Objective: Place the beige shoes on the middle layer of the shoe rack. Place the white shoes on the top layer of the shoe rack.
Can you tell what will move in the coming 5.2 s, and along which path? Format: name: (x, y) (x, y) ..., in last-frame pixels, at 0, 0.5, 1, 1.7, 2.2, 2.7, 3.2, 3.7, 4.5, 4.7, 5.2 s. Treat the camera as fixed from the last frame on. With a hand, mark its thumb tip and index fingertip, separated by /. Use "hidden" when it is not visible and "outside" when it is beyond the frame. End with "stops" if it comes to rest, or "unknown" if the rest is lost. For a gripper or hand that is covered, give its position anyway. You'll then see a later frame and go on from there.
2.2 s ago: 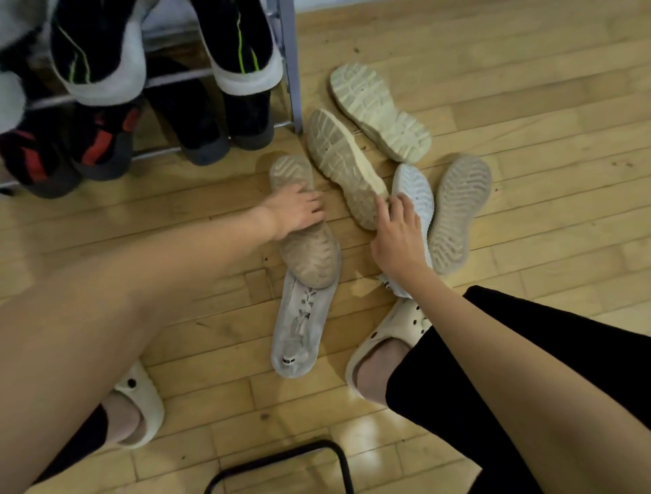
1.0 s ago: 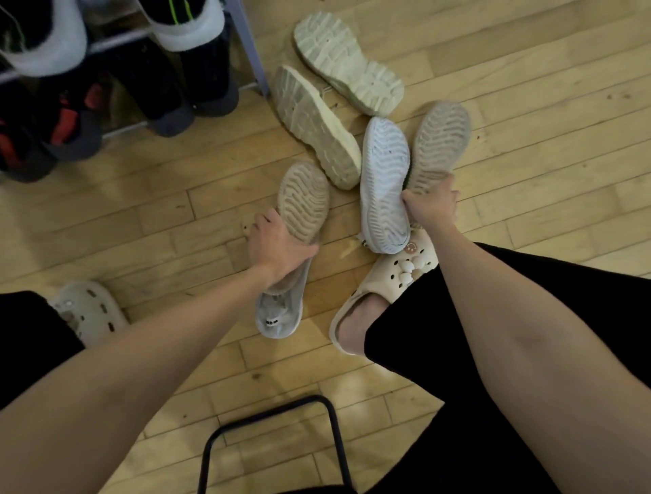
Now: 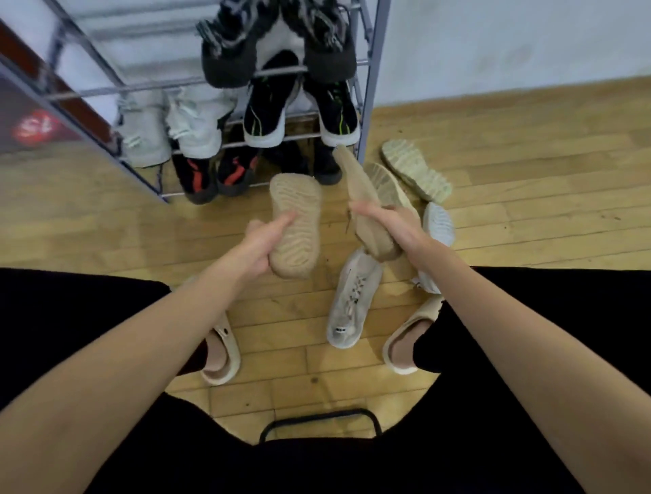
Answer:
beige knit sneaker: (295, 224) (229, 188) (159, 261) (159, 261) (161, 260) (145, 194) (49, 93) (77, 33) (87, 47) stops
beige knit sneaker: (364, 204) (256, 175) (290, 246) (248, 241) (258, 255) (248, 192) (197, 110) (157, 39) stops
left hand: (299, 212)/(288, 226) (198, 221)/(181, 218) (218, 254)/(224, 258) (160, 251)/(194, 241) (158, 239)/(174, 242) (122, 225)/(99, 189) (65, 102)/(48, 137) (84, 39)/(60, 56) (140, 153)/(119, 149) (224, 216)/(211, 207) (346, 294)/(326, 273)
right hand: (353, 203)/(363, 213) (271, 193)/(257, 188) (295, 249)/(286, 251) (262, 244)/(260, 242) (257, 256)/(265, 258) (255, 189)/(261, 176) (203, 102)/(208, 90) (155, 32)/(168, 24) (226, 153)/(224, 128) (326, 207)/(327, 186) (413, 272)/(429, 256)

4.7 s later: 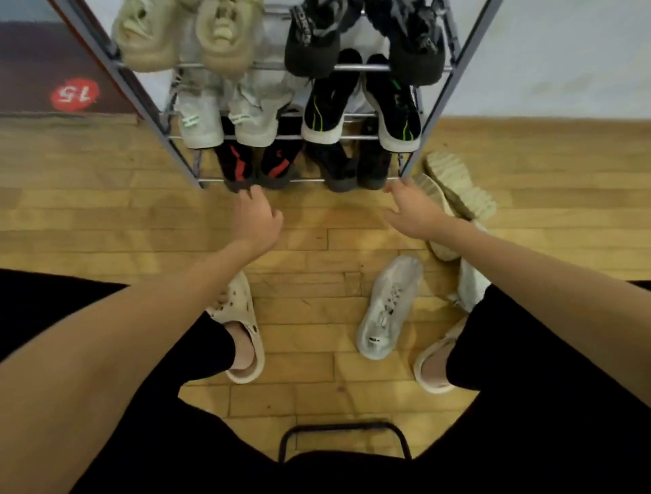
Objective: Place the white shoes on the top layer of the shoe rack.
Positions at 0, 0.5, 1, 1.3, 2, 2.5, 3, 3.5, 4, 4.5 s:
white knit sneaker: (390, 306) (390, 306) (396, 295) (393, 295) (381, 210) (339, 161) outside outside outside outside
white knit sneaker: (473, 280) (477, 253) (477, 255) (479, 259) (473, 198) (476, 129) outside outside outside outside
left hand: (275, 209)/(260, 197) (383, 303)/(361, 279) (407, 335)/(368, 297) (402, 326)/(370, 301) (352, 226)/(381, 220) (309, 178)/(344, 172) outside outside outside (377, 120)/(380, 109)
right hand: (386, 212)/(385, 189) (455, 288)/(471, 273) (455, 289)/(483, 275) (459, 282)/(493, 264) (460, 256)/(525, 204) (454, 223)/(543, 153) outside outside outside (472, 130)/(481, 113)

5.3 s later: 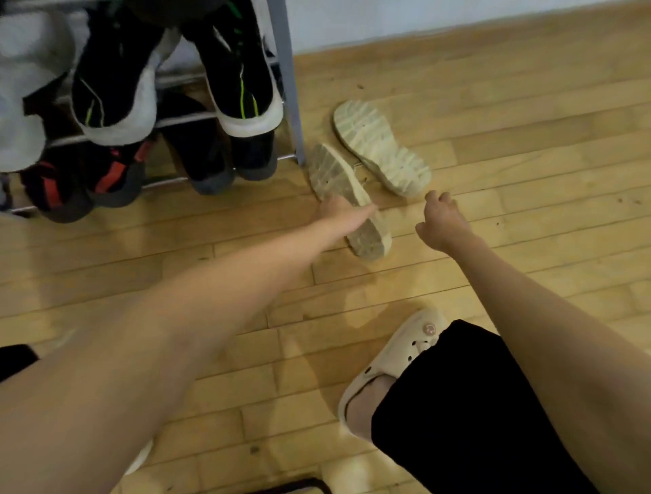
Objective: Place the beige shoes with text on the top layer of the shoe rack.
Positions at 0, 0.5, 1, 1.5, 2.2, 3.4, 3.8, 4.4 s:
chunky beige sneaker with text: (348, 199) (335, 206) (297, 226) (183, 318) hidden hidden hidden hidden
chunky beige sneaker with text: (381, 148) (376, 146) (366, 215) (263, 460) hidden hidden hidden hidden
left hand: (379, 204)/(342, 201) (370, 227)/(329, 220) (292, 241)/(290, 246) (152, 312)/(179, 315) unknown
right hand: (424, 223)/(432, 203) (393, 196)/(412, 162) (358, 248)/(394, 226) (358, 308)/(314, 330) unknown

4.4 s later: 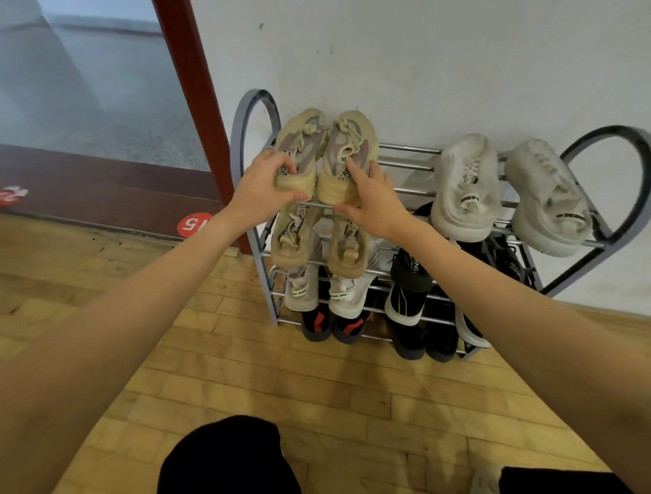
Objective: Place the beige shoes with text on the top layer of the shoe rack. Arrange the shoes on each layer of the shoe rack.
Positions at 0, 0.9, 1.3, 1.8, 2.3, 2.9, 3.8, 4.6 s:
beige knit sneaker: (350, 244) (350, 244) (350, 244) (350, 244) (350, 244) (350, 244) (350, 244) (349, 231)
white knit sneaker: (467, 187) (472, 182) (491, 175) (486, 181) stops
white knit sneaker: (547, 197) (548, 191) (546, 181) (543, 187) stops
black sneaker with gray pattern: (412, 265) (412, 265) (412, 265) (412, 265) (430, 245) (450, 241) (458, 241) (460, 239)
black sneaker with gray pattern: (506, 260) (506, 260) (506, 260) (506, 260) (496, 261) (512, 254) (508, 251) (500, 247)
left hand: (306, 197)/(293, 177) (480, 231)/(485, 186) (514, 222)/(503, 191) (473, 248)/(463, 240) (433, 284)/(424, 252) (480, 278)/(465, 266) (483, 288)/(478, 264) (296, 270)/(294, 243)
right hand: (336, 205)/(350, 158) (538, 233)/(560, 199) (549, 226)/(557, 208) (553, 278)/(547, 268) (496, 304)/(518, 266) (499, 290)/(512, 284) (499, 292)/(524, 273) (326, 273)/(346, 229)

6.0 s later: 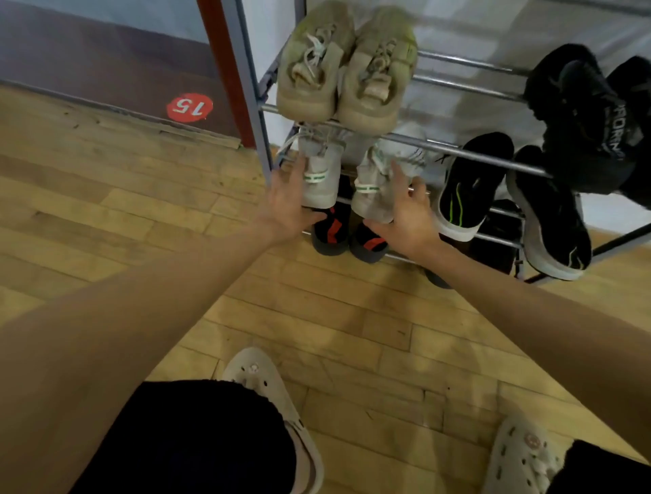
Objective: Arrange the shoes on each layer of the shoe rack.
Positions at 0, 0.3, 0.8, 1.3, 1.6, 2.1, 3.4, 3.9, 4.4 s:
white sneaker with green heel stripe: (319, 168) (319, 168) (310, 157) (314, 154) (306, 171) stops
white sneaker with green heel stripe: (384, 178) (380, 174) (354, 164) (358, 177) stops
black sneaker with neon lines and white sole: (471, 186) (471, 186) (471, 186) (471, 186) (471, 186) (481, 190) (508, 201) (502, 214) (502, 214)
black sneaker with neon lines and white sole: (549, 214) (549, 214) (549, 214) (549, 214) (549, 214) (550, 224) (565, 219) (560, 230) (560, 230)
plain black shoe: (439, 275) (439, 275) (439, 275) (439, 275) (439, 275) (439, 275) (439, 275) (439, 243) (462, 267)
plain black shoe: (495, 239) (495, 239) (495, 239) (495, 239) (495, 239) (495, 239) (495, 239) (495, 268) (519, 287)
left hand: (326, 214)/(298, 152) (321, 206)/(311, 164) (299, 191)/(293, 163) (297, 186)/(293, 154) (368, 217)/(380, 197) (460, 233)/(461, 190) (507, 248)/(499, 206) (458, 264)/(426, 267) (461, 289)/(443, 280)
right hand: (365, 220)/(394, 163) (352, 212)/(373, 174) (324, 204)/(348, 183) (353, 227)/(363, 184) (469, 244)/(474, 216) (547, 267)/(566, 238) (562, 288)/(562, 260) (487, 268)/(486, 282) (519, 313)/(513, 308)

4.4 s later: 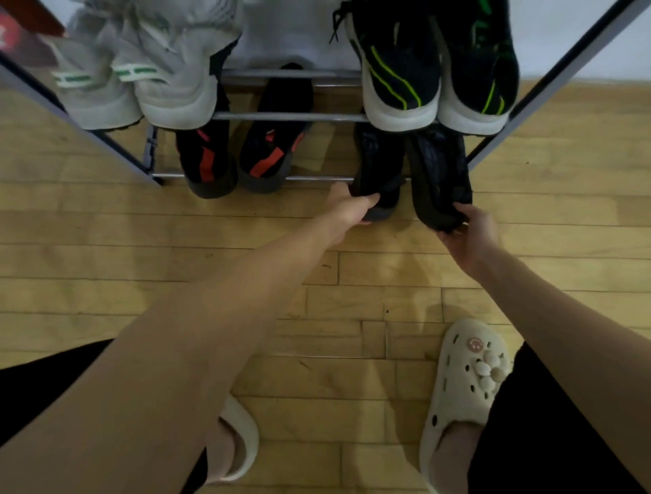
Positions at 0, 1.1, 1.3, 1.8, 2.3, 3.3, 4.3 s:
plain black shoe: (377, 168) (343, 165) (348, 161) (339, 154) (363, 159) (370, 144) (370, 144)
plain black shoe: (439, 175) (400, 164) (401, 160) (427, 160) (424, 157) stops
black shoe with red stripe: (206, 158) (206, 158) (206, 158) (206, 158) (206, 158) (206, 158) (177, 154)
left hand: (378, 197)/(361, 191) (335, 203)/(331, 197) (337, 202)/(330, 193) (331, 192)/(326, 184) (353, 181)/(348, 175) (329, 189)/(329, 192) (168, 181)/(170, 188)
right hand: (450, 208)/(445, 204) (381, 203)/(436, 185) (368, 201)/(420, 184) (402, 197)/(450, 167) (405, 185)/(455, 148) (395, 232)/(410, 195) (262, 174)/(274, 160)

